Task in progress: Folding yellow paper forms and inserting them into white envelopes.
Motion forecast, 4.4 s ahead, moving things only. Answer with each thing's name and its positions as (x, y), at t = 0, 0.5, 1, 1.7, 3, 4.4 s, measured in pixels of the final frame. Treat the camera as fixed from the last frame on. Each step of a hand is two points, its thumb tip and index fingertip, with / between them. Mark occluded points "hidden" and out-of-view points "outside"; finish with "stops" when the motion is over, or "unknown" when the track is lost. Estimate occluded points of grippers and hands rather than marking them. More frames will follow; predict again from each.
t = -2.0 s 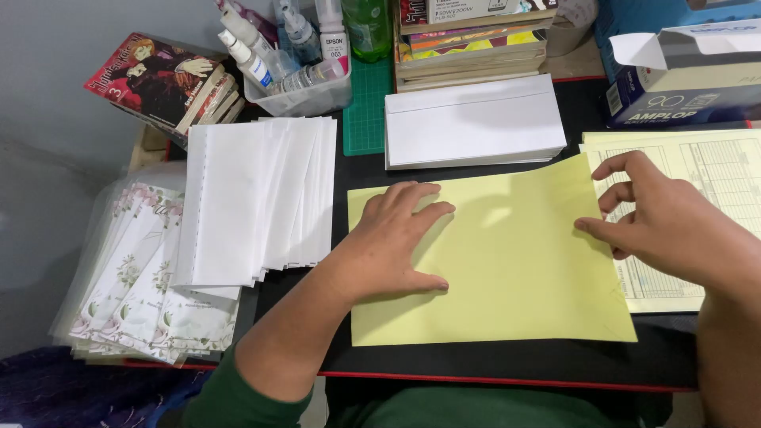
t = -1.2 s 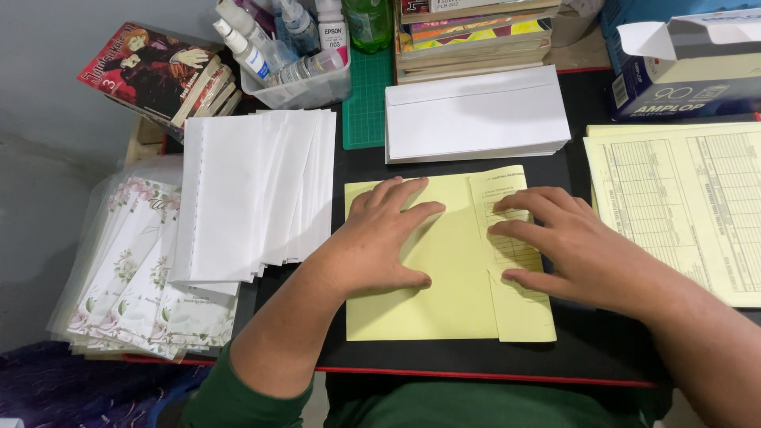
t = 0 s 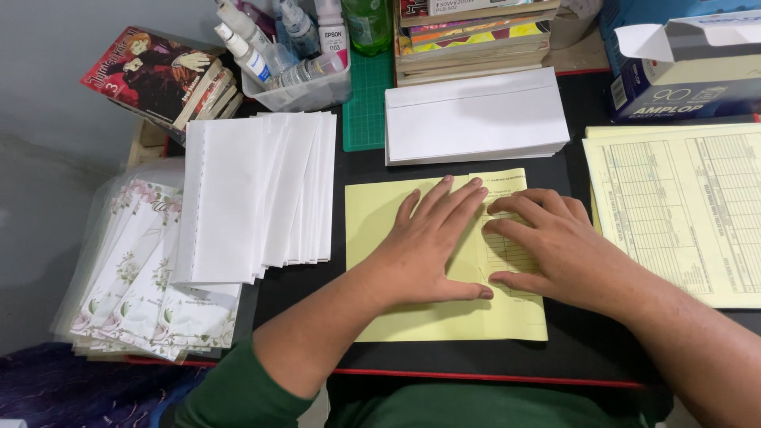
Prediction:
yellow paper form: (447, 257) (446, 257) (447, 257) (448, 259) (449, 257) (472, 305)
left hand: (493, 298)/(485, 190) (497, 321)/(484, 192) (495, 324)/(482, 191) (494, 324)/(485, 198) (493, 323)/(484, 198) (204, 156)/(255, 140)
right hand: (489, 281)/(485, 235) (491, 287)/(486, 231) (520, 320)/(507, 200) (498, 292)/(519, 190) (509, 225)/(517, 180) (560, 286)/(540, 282)

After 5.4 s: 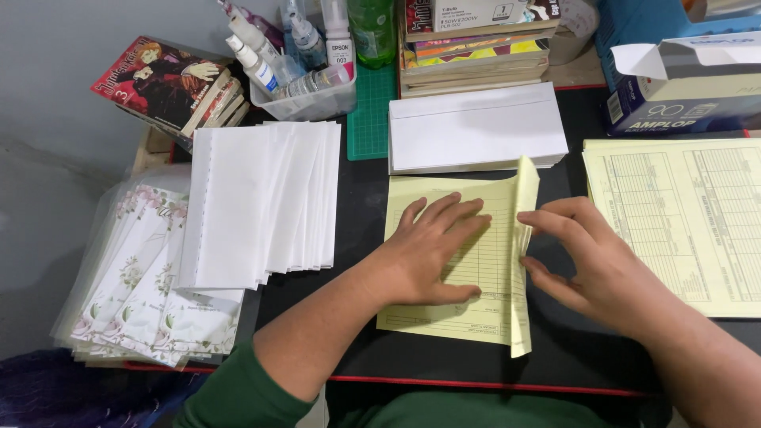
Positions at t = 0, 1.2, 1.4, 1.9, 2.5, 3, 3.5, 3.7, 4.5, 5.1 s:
yellow paper form: (461, 257) (450, 258) (450, 258) (450, 257) (450, 258) (451, 259) (453, 256) (452, 258) (442, 276) (466, 264)
left hand: (476, 293)/(488, 220) (465, 291)/(468, 210) (466, 292)/(468, 210) (469, 292)/(469, 210) (467, 294)/(468, 209) (468, 294)/(468, 209) (461, 330)/(471, 207) (461, 335)/(470, 196) (466, 316)/(470, 170) (395, 168)/(393, 178)
right hand: (530, 264)/(524, 216) (497, 294)/(497, 216) (499, 294)/(498, 215) (496, 294)/(498, 204) (486, 323)/(499, 197) (501, 359)/(504, 243) (529, 384)/(506, 347) (506, 282)/(504, 231) (491, 263)/(508, 190) (529, 307)/(532, 296)

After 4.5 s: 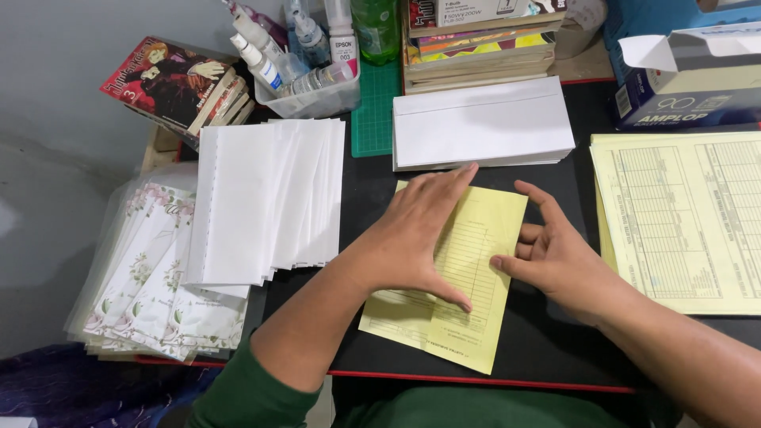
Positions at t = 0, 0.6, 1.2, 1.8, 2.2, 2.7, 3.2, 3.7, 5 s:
yellow paper form: (447, 273) (471, 261) (465, 272) (466, 277) (482, 276) (495, 273) (501, 274) stops
left hand: (471, 313)/(476, 166) (400, 165)/(398, 174) (425, 244)/(401, 193) (430, 248)/(411, 207) (460, 218)/(424, 210) (486, 288)/(502, 240) (503, 290)/(506, 238) (493, 295)/(485, 207) (492, 288)/(505, 222)
right hand: (496, 260)/(514, 186) (534, 304)/(538, 293) (512, 290)/(496, 258) (509, 323)/(493, 251) (512, 325)/(493, 251) (526, 285)/(506, 246) (506, 292)/(505, 216) (509, 298)/(495, 234) (513, 300)/(497, 233)

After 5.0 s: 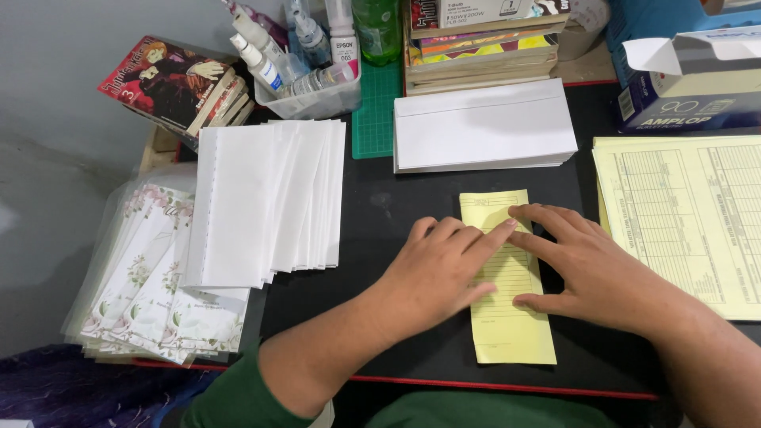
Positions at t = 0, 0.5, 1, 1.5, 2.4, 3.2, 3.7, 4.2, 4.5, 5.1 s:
yellow paper form: (504, 276) (505, 276) (506, 275) (506, 276) (507, 279) (536, 231) (530, 212) (604, 172) (604, 172) (636, 159)
white envelope: (484, 124) (484, 124) (484, 124) (484, 124) (484, 124) (484, 124) (484, 124) (484, 124) (487, 128) (496, 158)
left hand: (495, 290)/(507, 224) (478, 319)/(476, 188) (470, 373)/(481, 217) (483, 365)/(481, 214) (465, 219)/(470, 174) (499, 246)/(503, 213) (502, 228)/(505, 239) (439, 170)/(456, 148) (437, 166)/(452, 165) (440, 180)/(459, 196)
right hand: (515, 303)/(500, 235) (516, 301)/(496, 234) (516, 300)/(495, 233) (516, 302)/(496, 233) (518, 285)/(504, 225) (567, 221)/(569, 171) (559, 228)/(554, 160) (611, 200)/(611, 147) (608, 199)/(609, 148) (643, 192)/(638, 137)

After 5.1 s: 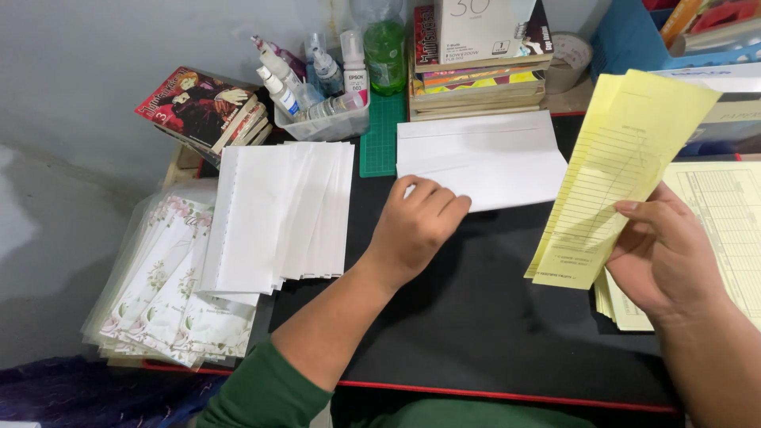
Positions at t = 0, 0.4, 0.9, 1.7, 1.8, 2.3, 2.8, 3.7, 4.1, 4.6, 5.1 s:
yellow paper form: (612, 178) (624, 168) (609, 173) (527, 192) (528, 189) (527, 182) (509, 222) (537, 214) (581, 180) (558, 213) (547, 228)
white envelope: (482, 169) (484, 269) (479, 272) (481, 293) (481, 293) (479, 292) (481, 297) (497, 260) (480, 199) (481, 225) (472, 227)
left hand: (438, 194)/(455, 209) (470, 284)/(459, 244) (442, 238)/(460, 221) (481, 307)/(476, 245) (481, 342)/(472, 261) (470, 334)/(482, 264) (478, 328)/(487, 288) (481, 266)/(494, 224) (468, 226)/(447, 175) (474, 241)/(485, 221) (456, 219)/(473, 210)
right hand: (619, 207)/(613, 159) (637, 190)/(639, 154) (616, 205)/(623, 158) (550, 213)/(546, 210) (553, 209)/(551, 204) (547, 222)/(551, 186) (541, 244)/(524, 223) (550, 255)/(534, 216) (565, 233)/(569, 185) (566, 223)/(555, 209) (555, 231)/(545, 219)

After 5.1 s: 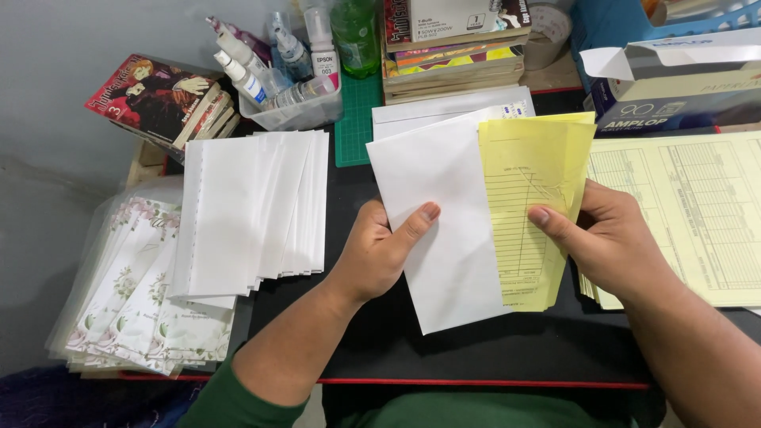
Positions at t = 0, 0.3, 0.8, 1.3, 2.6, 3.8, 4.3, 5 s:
yellow paper form: (529, 212) (531, 209) (524, 215) (500, 217) hidden hidden hidden hidden
white envelope: (445, 224) (444, 220) (456, 226) (451, 217) (471, 220) (457, 200) (468, 227) (457, 280)
left hand: (433, 210)/(452, 198) (436, 213)/(452, 195) (451, 223)/(464, 200) (444, 203)/(441, 177) (466, 224)/(471, 200) (451, 200)/(461, 201) (449, 205)/(431, 170) (438, 337)/(446, 256)
right hand: (538, 215)/(527, 202) (541, 211)/(531, 202) (521, 225)/(512, 218) (513, 217)/(501, 221) (510, 216)/(500, 222) (537, 206)/(573, 120) (498, 237)/(489, 187) (514, 243)/(490, 197)

